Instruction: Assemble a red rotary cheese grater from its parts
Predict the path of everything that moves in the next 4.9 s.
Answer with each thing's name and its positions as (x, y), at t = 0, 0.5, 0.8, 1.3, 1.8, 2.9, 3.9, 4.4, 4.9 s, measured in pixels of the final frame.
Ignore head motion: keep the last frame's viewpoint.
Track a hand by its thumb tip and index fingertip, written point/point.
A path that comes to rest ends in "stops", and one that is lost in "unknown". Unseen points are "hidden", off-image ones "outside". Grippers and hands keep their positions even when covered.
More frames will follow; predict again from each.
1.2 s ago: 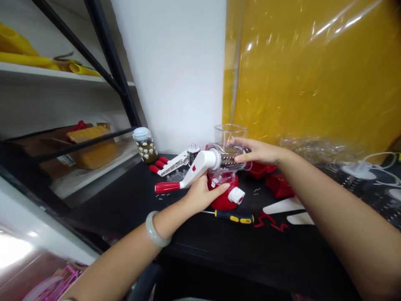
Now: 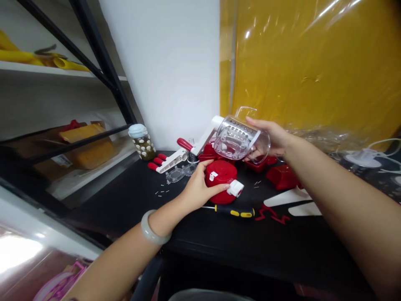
clear grater housing with drum and crank: (238, 139) (240, 137) (245, 134) (253, 136) hidden (232, 153) (231, 151) (224, 152) (222, 151)
red grater base with white knob: (222, 181) (219, 178) (218, 176) (214, 175) (215, 176) (222, 188) (223, 187) stops
left hand: (226, 187)/(214, 161) (225, 185)/(211, 160) (225, 184)/(210, 158) (224, 186)/(207, 156) (224, 185)/(208, 158) (217, 192)/(217, 172) (222, 184)/(219, 165) (223, 180)/(222, 162) (228, 175)/(218, 157)
right hand: (243, 121)/(234, 136) (248, 117)/(236, 136) (253, 115)/(236, 132) (258, 117)/(238, 127) unknown

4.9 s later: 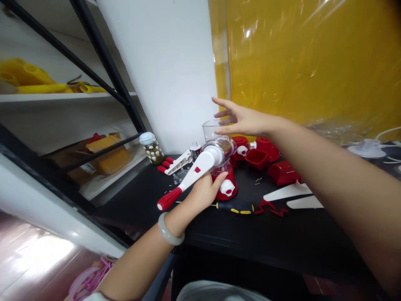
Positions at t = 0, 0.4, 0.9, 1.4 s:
left hand: (226, 172)/(217, 157) (222, 172)/(218, 159) (224, 180)/(216, 158) (225, 179)/(215, 160)
right hand: (217, 135)/(212, 102) (217, 141)/(201, 126) (211, 144)/(207, 126) (202, 139)/(210, 126)

